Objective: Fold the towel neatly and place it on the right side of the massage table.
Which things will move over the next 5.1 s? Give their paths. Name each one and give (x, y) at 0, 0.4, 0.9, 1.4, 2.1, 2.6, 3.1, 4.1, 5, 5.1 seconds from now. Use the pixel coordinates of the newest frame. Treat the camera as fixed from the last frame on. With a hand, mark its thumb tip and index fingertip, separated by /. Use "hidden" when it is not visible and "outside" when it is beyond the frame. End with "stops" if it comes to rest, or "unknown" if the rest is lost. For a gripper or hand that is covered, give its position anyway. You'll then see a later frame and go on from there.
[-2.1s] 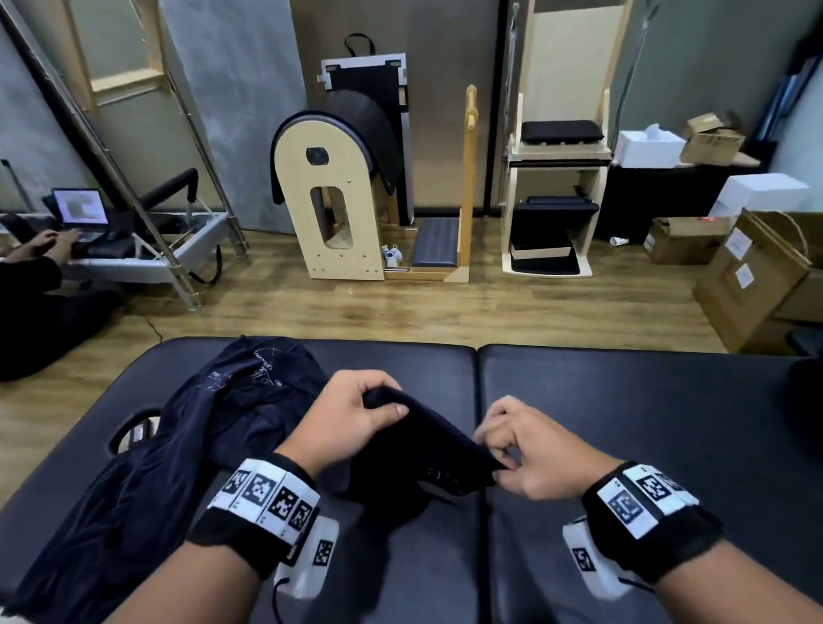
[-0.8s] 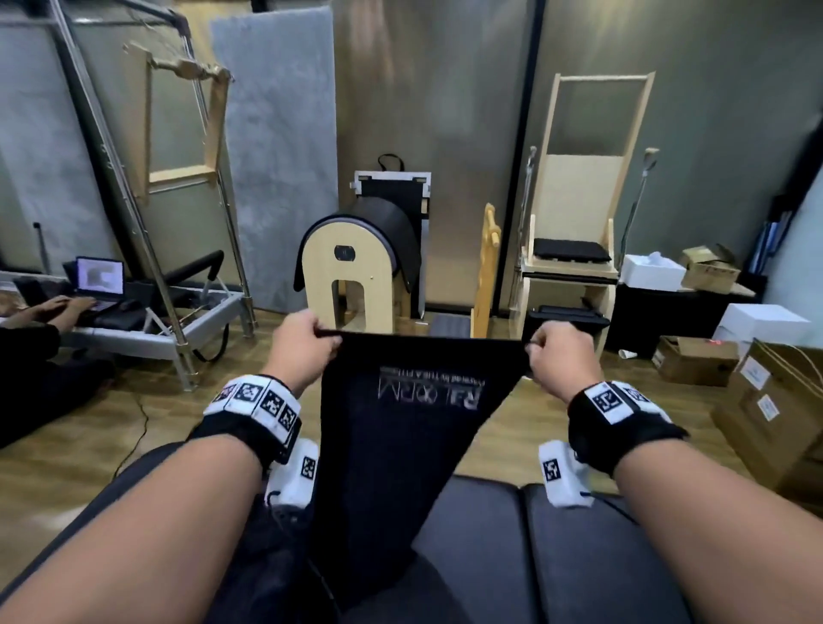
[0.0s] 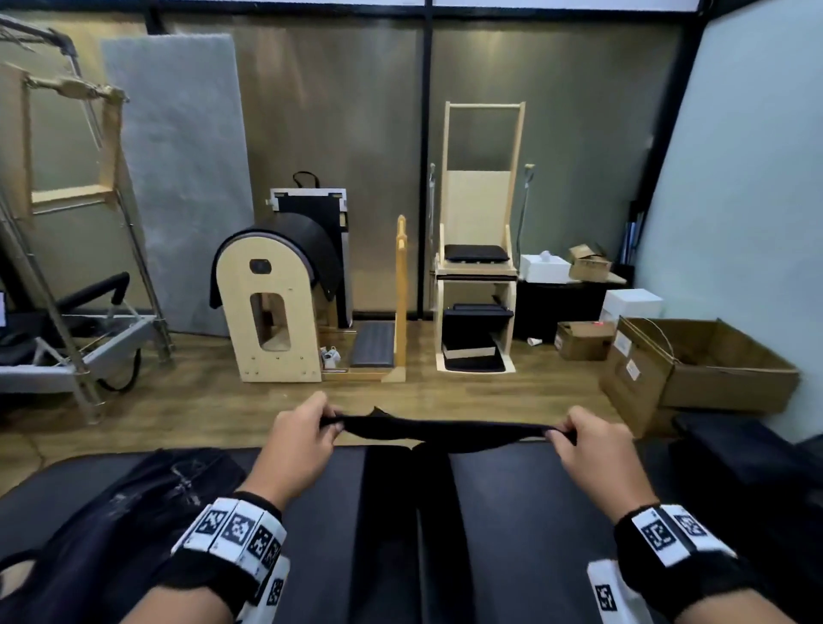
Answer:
dark navy towel with white logo: (444, 432) (510, 579) outside (482, 370) (598, 474) outside outside (530, 547) (531, 403) (551, 390)
left hand: (334, 417)/(328, 418) outside outside (409, 283)/(408, 285) (497, 505)/(497, 512) outside (521, 604)/(523, 618) (444, 486)/(444, 481) (458, 372)/(459, 368) (468, 381)/(469, 378)
right hand: (545, 426)/(558, 433) outside outside (585, 288)/(580, 288) (734, 506)/(729, 504) outside (758, 619)/outside (571, 480)/(568, 476) (609, 377)/(607, 374) (631, 383)/(627, 379)

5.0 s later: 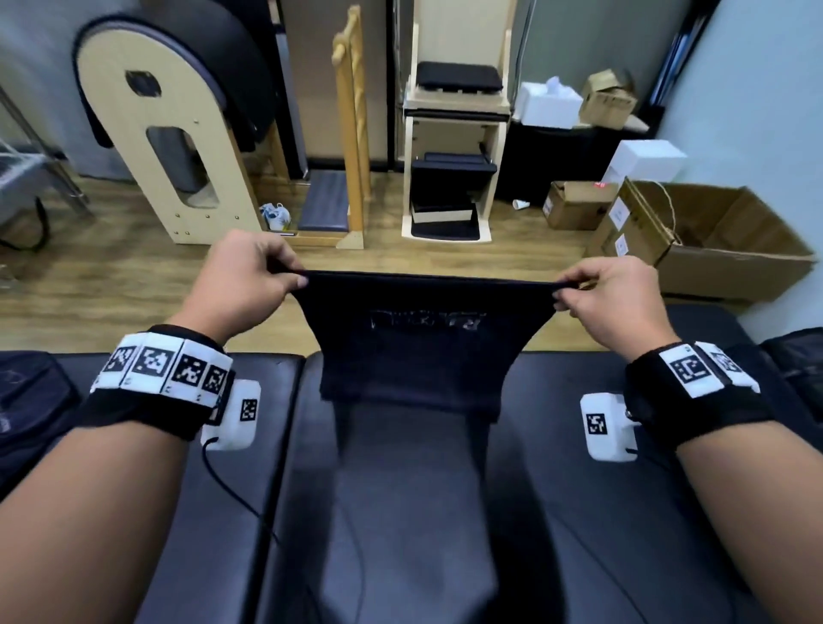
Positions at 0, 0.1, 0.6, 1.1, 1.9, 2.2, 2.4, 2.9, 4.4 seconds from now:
dark navy towel with white logo: (418, 337) (444, 325) (465, 526) (481, 619) (453, 568) (479, 613) outside outside (522, 552)
left hand: (303, 284)/(298, 279) (302, 307)/(298, 304) outside outside (355, 547)/(354, 546) outside outside outside (486, 539)/(462, 522)
right hand: (555, 296)/(552, 293) (583, 315)/(578, 309) (611, 610)/(592, 609) (619, 600)/(618, 607) (518, 598)/(512, 562) (522, 589)/(520, 551) outside outside (559, 572)/(588, 545)

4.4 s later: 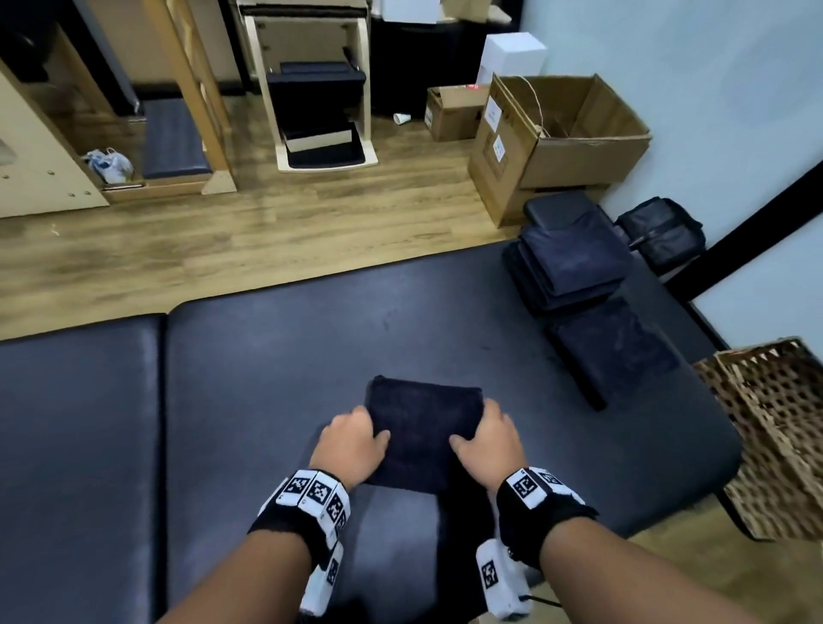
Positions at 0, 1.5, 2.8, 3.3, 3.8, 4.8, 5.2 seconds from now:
dark navy towel with white logo: (422, 434) (621, 346) hidden hidden hidden hidden hidden
left hand: (388, 433)/(365, 426) (625, 394)/(615, 403) outside outside outside outside outside
right hand: (454, 439)/(477, 411) (665, 364)/(634, 330) outside outside outside outside outside

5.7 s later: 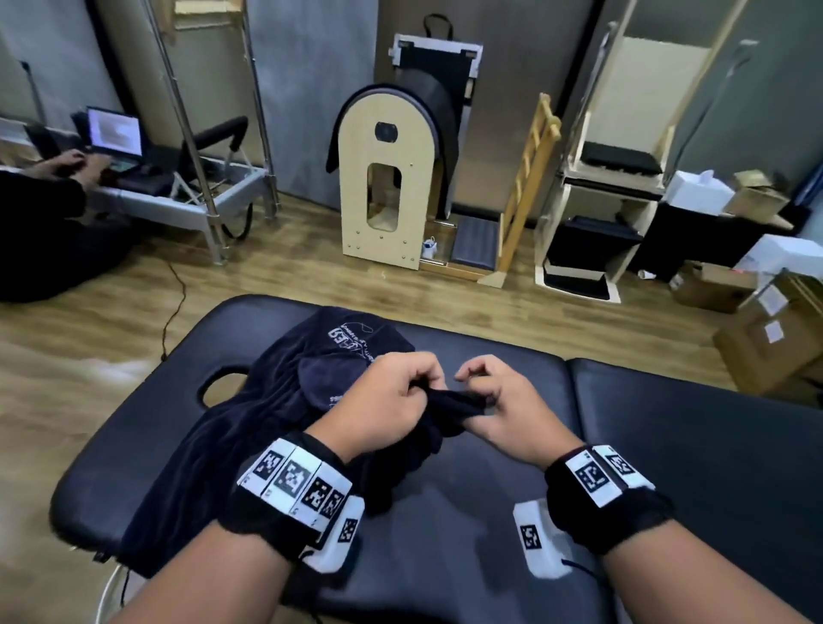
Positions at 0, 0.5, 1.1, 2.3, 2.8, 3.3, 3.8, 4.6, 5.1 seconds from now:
dark navy towel with white logo: (399, 425) (596, 406) (694, 468) (655, 468) (650, 214) (741, 280) (740, 486) (713, 546) (664, 505)
left hand: (407, 398)/(436, 400) (582, 346)/(602, 345) outside (616, 374)/(621, 382) (742, 29)/(740, 26) (712, 218)/(729, 200) (750, 562)/(753, 578) (682, 467)/(695, 474) (612, 401)/(615, 401)
right hand: (461, 423)/(466, 419) (733, 362)/(739, 350) outside outside outside outside outside outside (778, 436)/(779, 437)

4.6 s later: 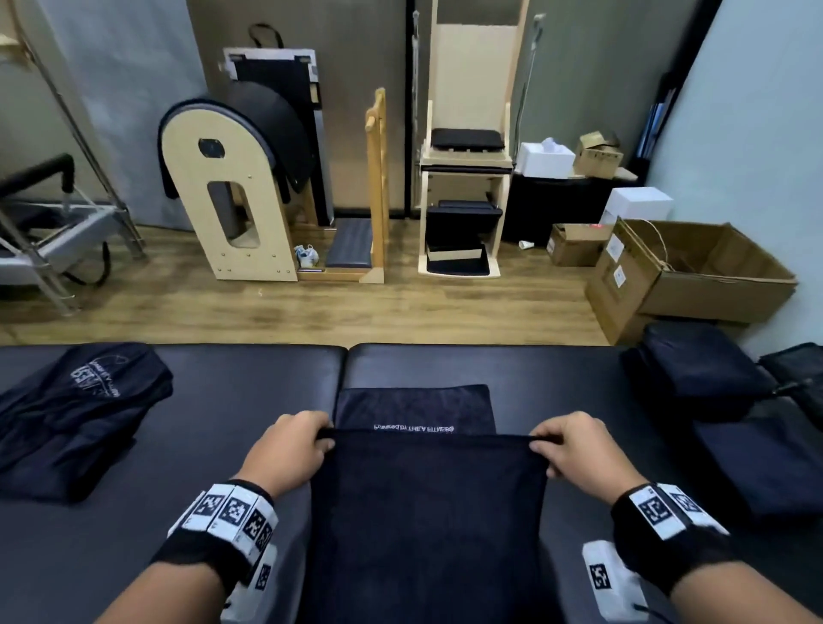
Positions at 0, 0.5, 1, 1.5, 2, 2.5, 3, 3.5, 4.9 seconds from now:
dark navy towel with white logo: (424, 508) (417, 438) (419, 433) (418, 431) (425, 263) (444, 439) (461, 492) (443, 457) (506, 539)
left hand: (327, 443)/(322, 448) (341, 384)/(343, 383) (348, 391)/(351, 382) (343, 385)/(346, 378) (333, 265)/(335, 263) (355, 510)/(361, 509) (368, 503)/(371, 503) (377, 426)/(381, 422) outside
right hand: (536, 448)/(532, 457) (495, 382)/(491, 384) (476, 391)/(474, 390) (491, 385)/(482, 385) (543, 265)/(524, 263) (560, 504)/(535, 506) (577, 510)/(567, 514) (514, 447)/(515, 441) outside

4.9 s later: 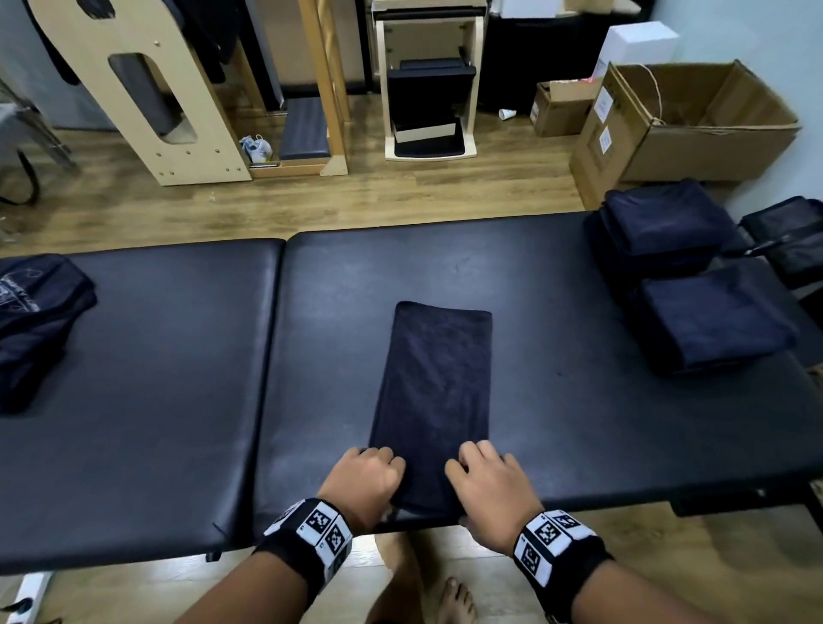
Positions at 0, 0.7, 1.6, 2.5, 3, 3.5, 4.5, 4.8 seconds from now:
dark navy towel with white logo: (435, 405) (437, 324) (462, 338) (767, 291) (746, 292) (760, 306) hidden hidden
left hand: (366, 552)/(375, 510) (411, 291)/(409, 280) (435, 352)/(423, 355) (730, 315)/(716, 275) (737, 356)/(673, 279) (602, 437)/(579, 439) outside outside
right hand: (468, 550)/(466, 502) (481, 307)/(482, 287) (487, 349)/(491, 351) (776, 305)/(757, 272) (742, 349)/(696, 279) (668, 367)/(629, 352) outside/(370, 617) outside

